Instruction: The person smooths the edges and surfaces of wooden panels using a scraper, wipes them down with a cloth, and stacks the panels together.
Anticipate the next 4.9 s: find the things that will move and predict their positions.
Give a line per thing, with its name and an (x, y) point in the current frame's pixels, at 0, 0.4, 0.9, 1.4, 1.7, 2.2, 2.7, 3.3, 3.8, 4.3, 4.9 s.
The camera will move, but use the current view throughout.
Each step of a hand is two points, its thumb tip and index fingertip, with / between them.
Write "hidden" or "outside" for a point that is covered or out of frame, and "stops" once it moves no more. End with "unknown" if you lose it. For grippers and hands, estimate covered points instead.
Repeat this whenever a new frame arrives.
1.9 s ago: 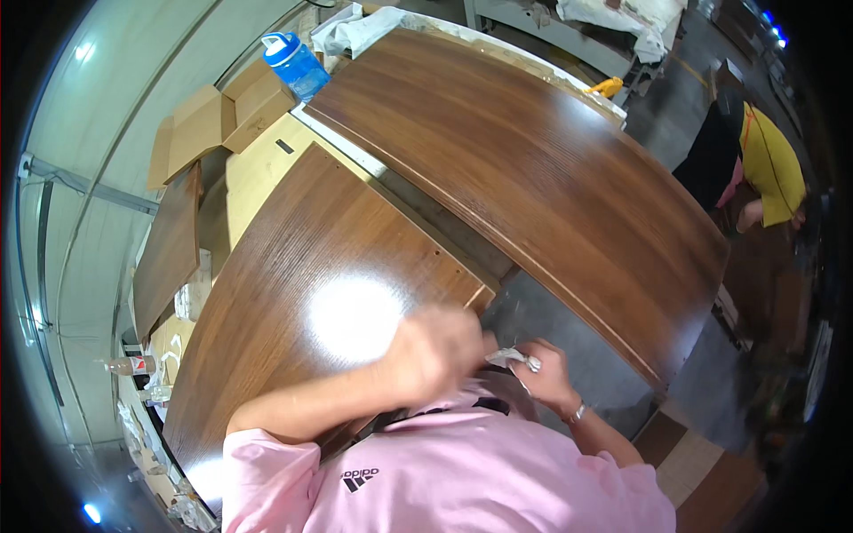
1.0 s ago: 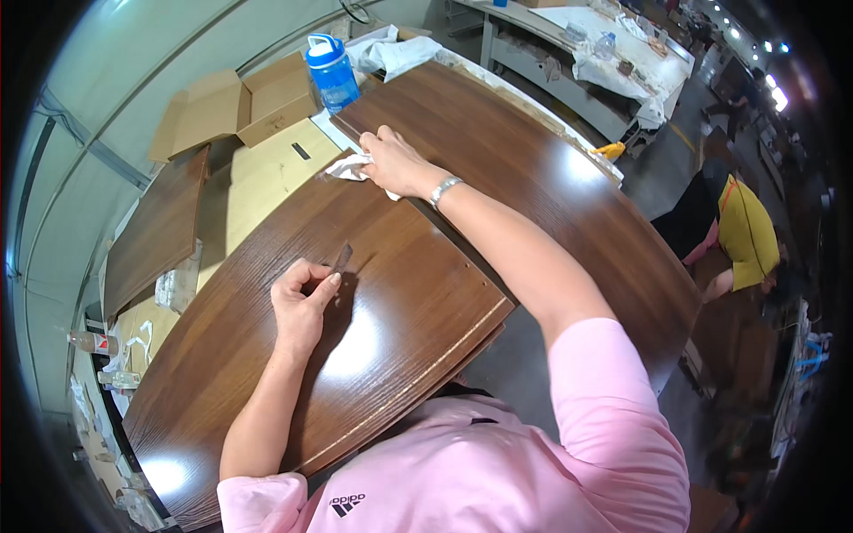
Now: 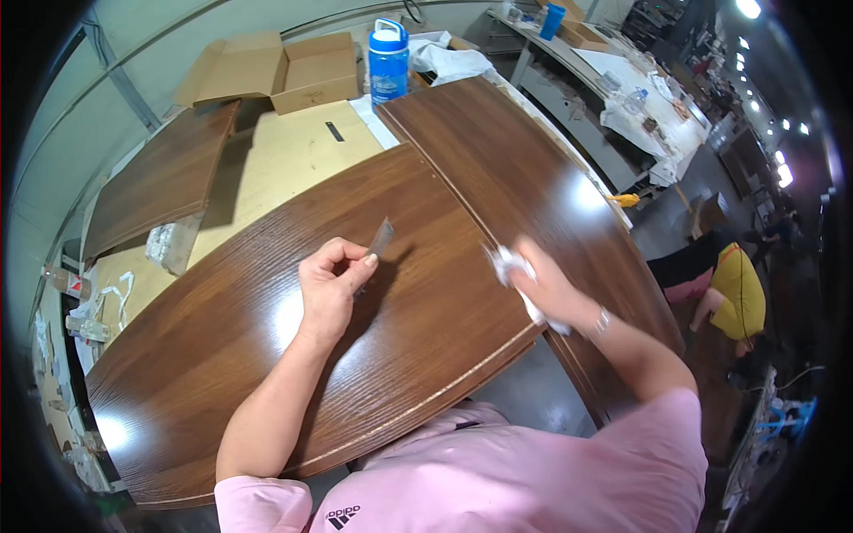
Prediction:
white cloth rag: (514, 270) (463, 244) (390, 104) (402, 118) (480, 264) (492, 262) (491, 264) (616, 288) (589, 308) (531, 330) (534, 345)
small metal scraper blade: (378, 243) (352, 238) (361, 231) (363, 227) (390, 237) (401, 163) (425, 190) (463, 235) (456, 229) (463, 250) (457, 261)
left hand: (374, 258)/(370, 263) (352, 253)/(348, 259) (359, 251)/(355, 257) (363, 248)/(359, 250) (384, 254)/(380, 251) (388, 169)/(383, 168) (392, 168)/(388, 170) (453, 261)/(451, 258) (438, 240)/(436, 241) (450, 253)/(453, 245) (442, 263)/(451, 251)
right hand: (511, 273)/(515, 266) (471, 253)/(463, 234) (393, 107)/(395, 102) (410, 121)/(397, 110) (484, 283)/(465, 271) (481, 293)/(468, 278) (482, 297)/(472, 282) (624, 289)/(625, 277) (593, 313)/(596, 299) (519, 329)/(519, 320) (523, 346)/(523, 337)

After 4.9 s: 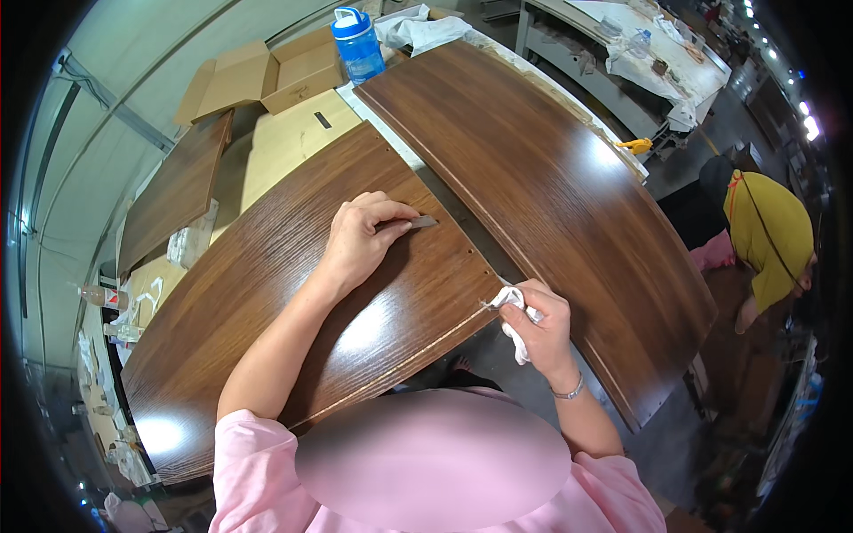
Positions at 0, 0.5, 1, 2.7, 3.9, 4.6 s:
white cloth rag: (514, 309) (514, 310) hidden hidden (520, 309) (559, 276)
small metal scraper blade: (420, 223) (420, 224) (420, 229) (418, 227) hidden (355, 278)
left hand: (404, 226)/(412, 213) (404, 228)/(410, 217) (405, 231)/(409, 220) (405, 233)/(408, 221) (349, 247)/(359, 245) (335, 282)/(337, 279)

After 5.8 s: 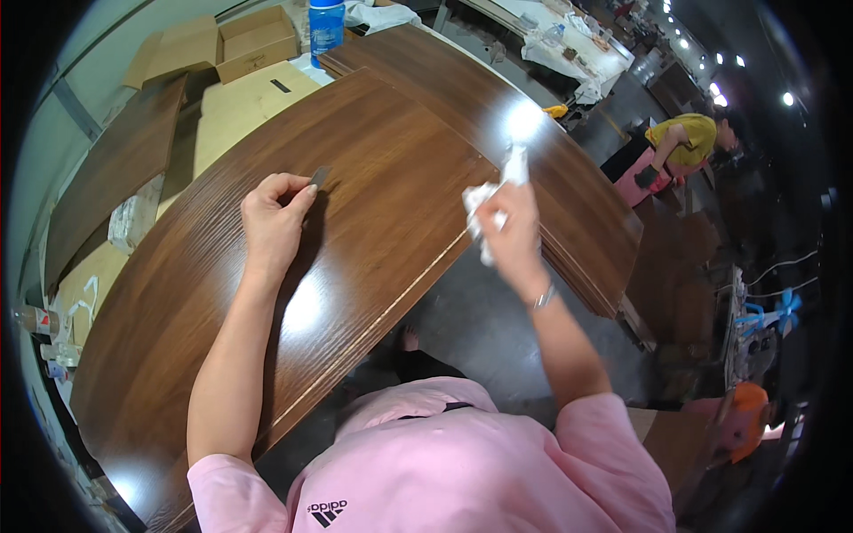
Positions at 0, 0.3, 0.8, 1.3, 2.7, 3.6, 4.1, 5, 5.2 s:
white cloth rag: (490, 203) (451, 211) (443, 141) (385, 197) (399, 166) (394, 266) (275, 324) (484, 201) (357, 259)
small metal scraper blade: (317, 179) (296, 166) (286, 166) (249, 171) (184, 282) (189, 268) (186, 267) (177, 274) (165, 309)
left hand: (311, 188)/(308, 187) (298, 173)/(298, 173) (296, 171)/(296, 168) (264, 168)/(264, 167) (194, 278)/(196, 276) (186, 262)/(190, 259) (182, 261)/(184, 256) (171, 275)/(173, 271) (162, 311)/(163, 308)
right hand: (482, 213)/(488, 217) (443, 242)/(447, 244) (407, 155)/(399, 135) (371, 234)/(357, 216) (378, 204)/(386, 166) (360, 323)/(357, 317) (250, 395)/(244, 372) (462, 214)/(455, 197) (335, 333)/(319, 301)

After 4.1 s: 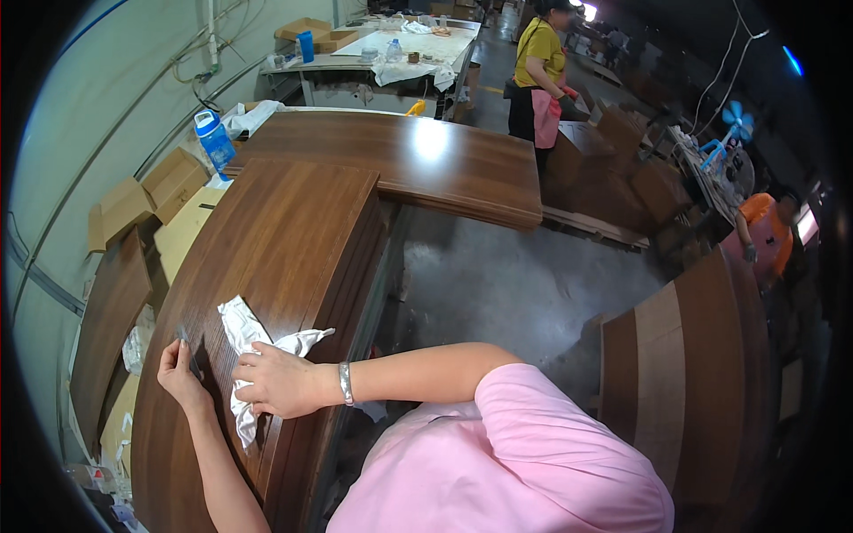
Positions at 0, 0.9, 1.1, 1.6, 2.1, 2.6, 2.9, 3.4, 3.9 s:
white cloth rag: (256, 352) (352, 193) (290, 277) (263, 352) (230, 485) (227, 515) outside (203, 515) (138, 470)
small metal scraper blade: (183, 337) (180, 350) (176, 372) outside outside outside hidden hidden hidden
left hand: (182, 344)/(183, 340) (178, 360)/(179, 358) (178, 383)/(178, 381) outside outside outside outside (232, 530)/(208, 507) (169, 479)/(147, 458)
right hand: (258, 417)/(247, 400) (341, 209)/(331, 202) (296, 336)/(276, 317) (300, 405)/(264, 394) (273, 511)/(241, 510) outside outside (256, 498)/(218, 473) (253, 507)/(218, 483)

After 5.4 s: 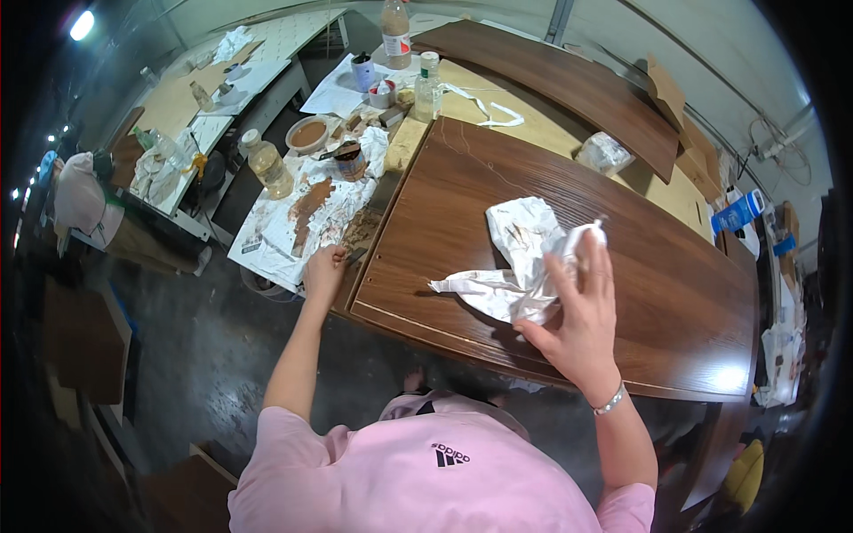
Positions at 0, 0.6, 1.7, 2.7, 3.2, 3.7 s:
white cloth rag: (525, 266) (615, 258) stops
small metal scraper blade: (355, 256) (339, 229) (478, 135) (455, 132) (485, 143) (338, 187)
left hand: (342, 259)/(342, 254) (332, 236)/(331, 229) (473, 138)/(471, 133) (450, 137)/(448, 133) (478, 145)/(478, 142) (345, 206)/(346, 204)
right hand: (529, 322)/(557, 260) (618, 289)/(625, 263) (610, 289)/(620, 266) (609, 288)/(619, 264) (612, 288)/(622, 264) (615, 281)/(625, 262)

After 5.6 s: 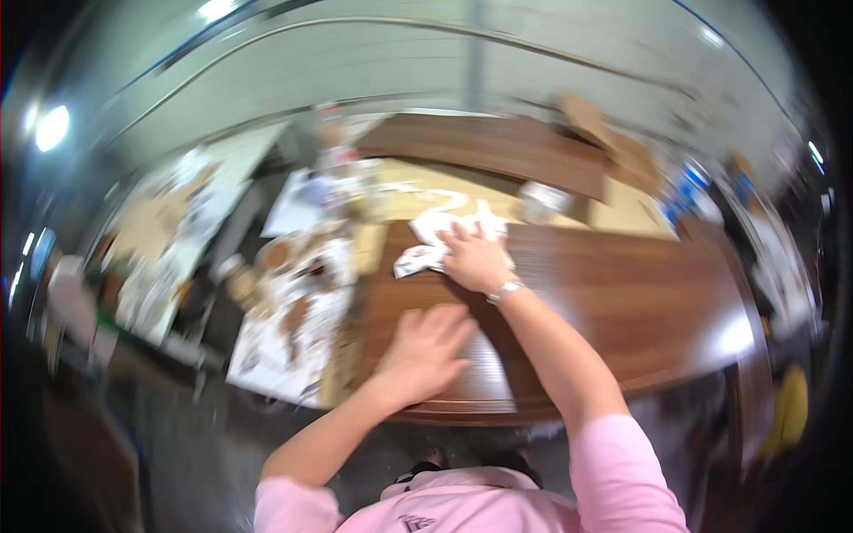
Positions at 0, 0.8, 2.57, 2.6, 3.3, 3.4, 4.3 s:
white cloth rag: (450, 236) hidden (716, 279) (712, 289) (712, 325) (709, 314) (681, 331)
long dark wooden panel: (546, 313) (546, 313) (611, 322) (611, 320) (611, 317) (617, 315) (611, 307)
left hand: (465, 363)/(469, 326) (463, 330)/(457, 310) (393, 343)/(390, 317) (392, 341)/(389, 315) (392, 336)/(381, 311) (416, 334)/(403, 307) (670, 358)/(679, 331)
right hand: (449, 258)/(444, 232) (594, 230)/(586, 221) (720, 295)/(721, 278) (707, 318)/(708, 297) (712, 358)/(711, 344) (706, 346)/(705, 329) (713, 254)/(719, 244)

